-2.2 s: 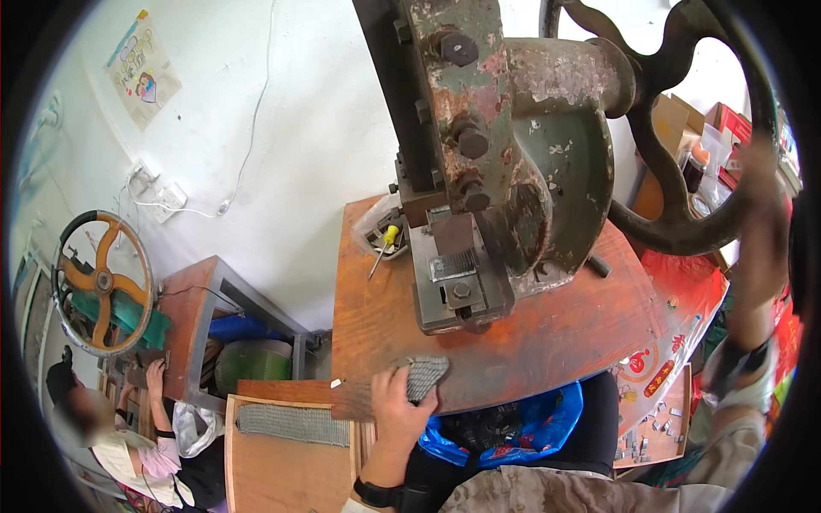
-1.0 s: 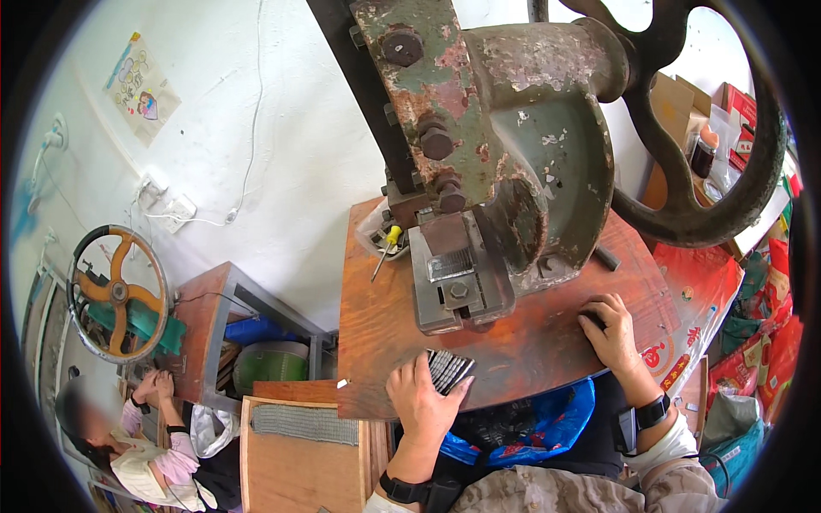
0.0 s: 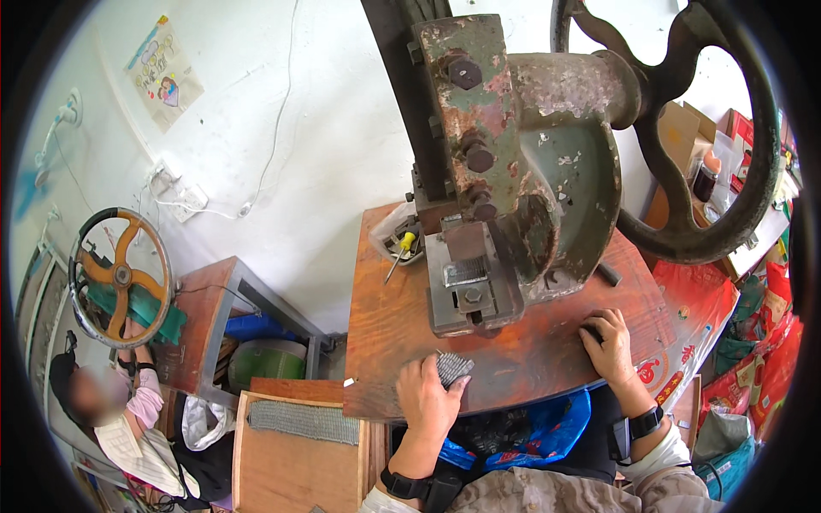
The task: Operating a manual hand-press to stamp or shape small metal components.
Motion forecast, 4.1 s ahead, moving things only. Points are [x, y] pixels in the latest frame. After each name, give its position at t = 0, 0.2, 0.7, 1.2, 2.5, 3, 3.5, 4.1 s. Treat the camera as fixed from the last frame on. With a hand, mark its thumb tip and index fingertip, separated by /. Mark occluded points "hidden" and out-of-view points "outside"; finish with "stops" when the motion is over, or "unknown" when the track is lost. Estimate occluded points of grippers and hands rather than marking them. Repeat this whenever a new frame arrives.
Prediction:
stack of small metal strips: [452, 369] [451, 365] [418, 417] [477, 444] hidden hidden hidden hidden
stack of small metal strips: hidden hidden hidden hidden [260, 414] [293, 363] [358, 331] [462, 275]
left hand: [465, 382]/[438, 359] [461, 370]/[436, 358] [385, 406]/[428, 396] [461, 430]/[484, 429] [262, 420]/[254, 411] [295, 371]/[292, 355] [471, 260]/[453, 248] [442, 269]/[445, 250]
right hand: [584, 333]/[587, 324] [585, 334]/[587, 326] [583, 333]/[586, 325] [584, 331]/[587, 324] [621, 317]/[620, 312] [590, 333]/[592, 325] [578, 338]/[582, 328] [487, 296]/[499, 267]

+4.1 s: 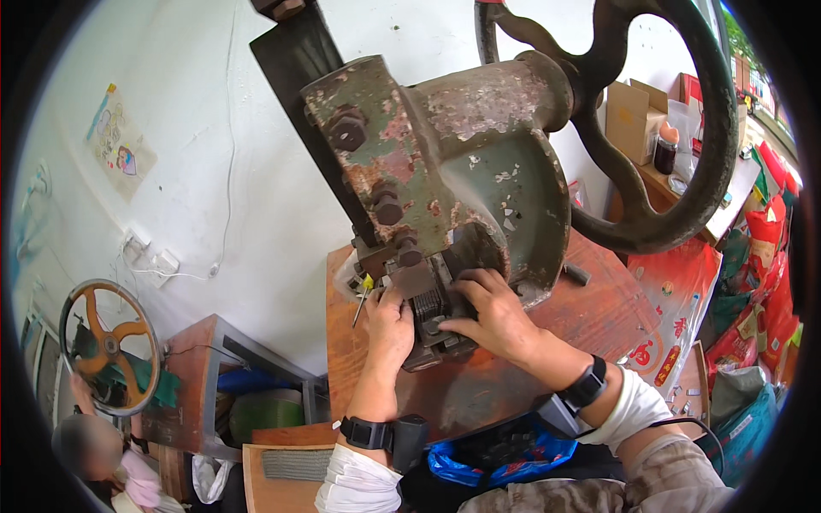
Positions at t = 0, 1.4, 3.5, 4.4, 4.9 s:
stack of small metal strips: [426, 305] [438, 300] [382, 382] [442, 399] [446, 395]
left hand: [405, 303]/[405, 284] [422, 311]/[417, 284] [394, 393]/[377, 378] [452, 415]/[419, 386] [451, 414]/[427, 389]
right hand: [450, 324]/[457, 293] outside unknown

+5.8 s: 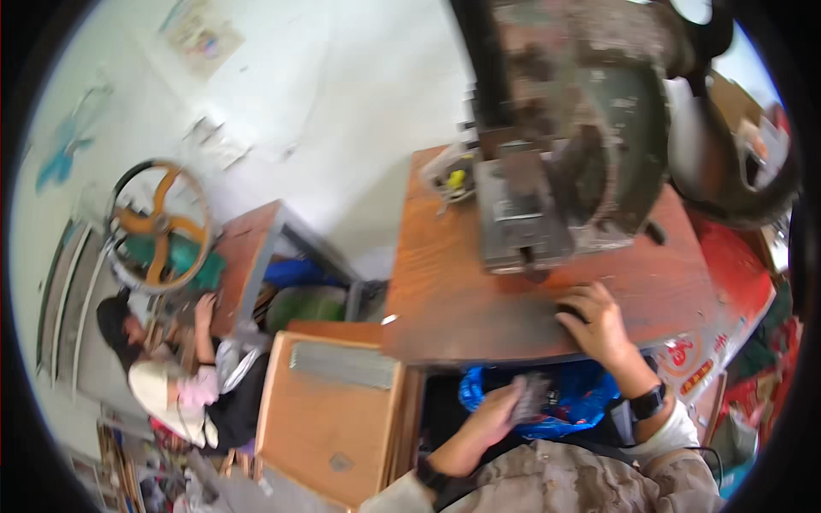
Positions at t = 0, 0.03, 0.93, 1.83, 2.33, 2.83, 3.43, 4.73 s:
stack of small metal strips: hidden hidden [306, 359] [306, 359] [303, 357] [299, 354] [498, 204] [516, 211]
left hand: [511, 379]/[534, 383] [517, 378]/[533, 382] [298, 354]/[292, 354] [310, 362]/[301, 352] [306, 365]/[300, 352] [296, 354]/[295, 349] [506, 213]/[490, 205] [496, 210]/[500, 185]
right hand: [561, 317]/[565, 301] [562, 316]/[565, 301] [579, 316]/[580, 303] [584, 313]/[583, 302] [583, 314]/[582, 303] [568, 320]/[570, 307] [552, 326]/[555, 312] [527, 227]/[542, 196]

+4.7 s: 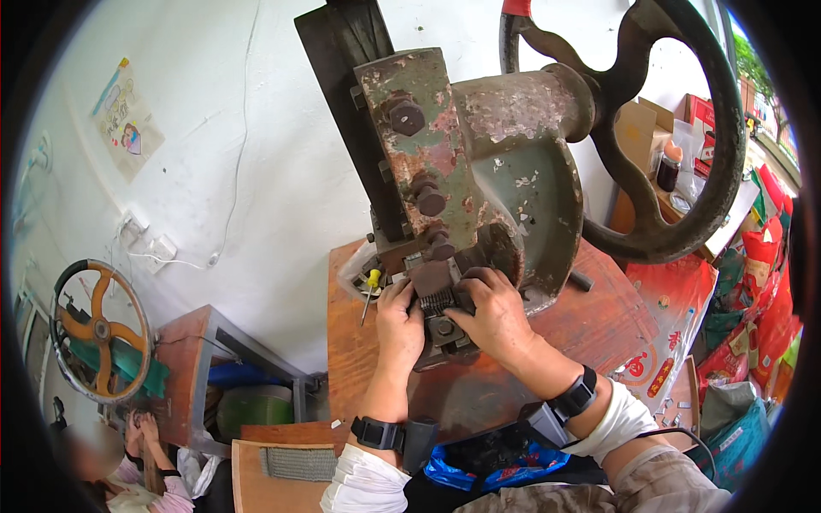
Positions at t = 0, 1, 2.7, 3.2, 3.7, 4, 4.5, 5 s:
stack of small metal strips: [436, 303] [437, 299] [438, 305] [418, 297] [371, 368] [458, 400] [455, 400] [440, 403]
left hand: [417, 304]/[417, 279] [415, 306]/[419, 279] [419, 316]/[424, 290] [438, 300]/[416, 284] [390, 373]/[364, 362] [459, 417]/[431, 385] [465, 420]/[418, 380] [445, 401]/[436, 390]
right hand: [449, 316]/[458, 284] [453, 304]/[457, 271] [715, 149]/[716, 138] unknown

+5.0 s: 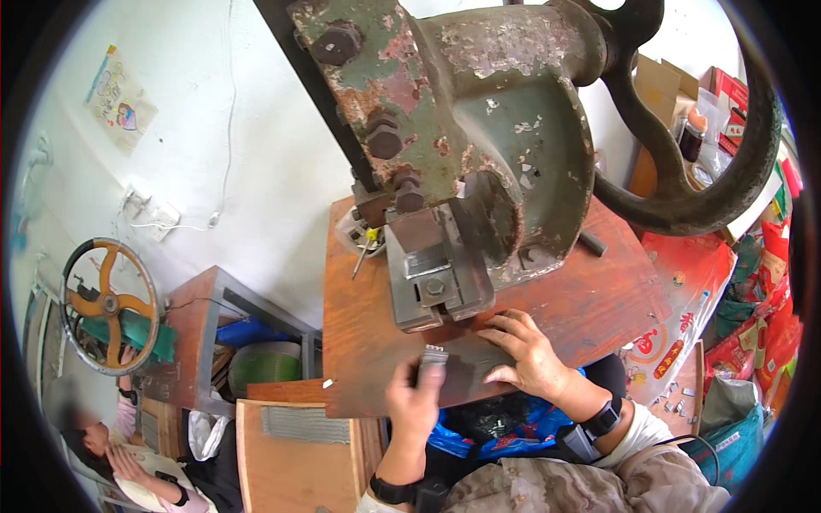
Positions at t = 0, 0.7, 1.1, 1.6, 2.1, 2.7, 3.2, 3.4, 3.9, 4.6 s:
stack of small metal strips: [431, 367] [478, 425] hidden hidden hidden hidden hidden hidden hidden hidden
stack of small metal strips: hidden hidden [275, 418] [281, 421] [275, 417] [281, 377] [415, 259] [426, 263] [432, 261] [437, 256]
left hand: [435, 366]/[428, 353] [464, 419]/[471, 417] [273, 420]/[264, 418] [280, 422]/[271, 415] [282, 427]/[269, 415] [281, 385]/[280, 373] [423, 257]/[401, 252] [431, 246]/[417, 238] [405, 259]/[404, 236] [414, 264]/[416, 233]
right hand: [483, 383]/[484, 331] [486, 372]/[487, 339] [490, 374]/[496, 339] [489, 368]/[506, 336] [494, 367]/[505, 337] [488, 369]/[487, 346] [479, 370]/[480, 348] [479, 371]/[477, 348] [445, 282]/[455, 239] [621, 198]/[625, 138]

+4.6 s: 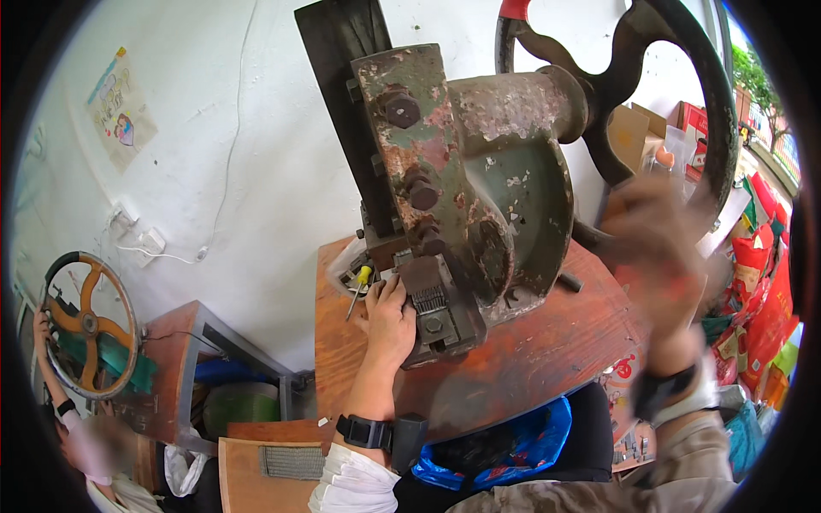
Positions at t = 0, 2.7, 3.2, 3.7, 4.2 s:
large dark press handwheel: [608, 96] hidden [597, 111] stops
stack of small metal strips: [427, 299] [337, 397] [403, 467] hidden hidden
left hand: [406, 306]/[407, 277] [308, 389]/[347, 374] [373, 460]/[409, 448] [297, 466]/[284, 462] [278, 462]/[265, 454]

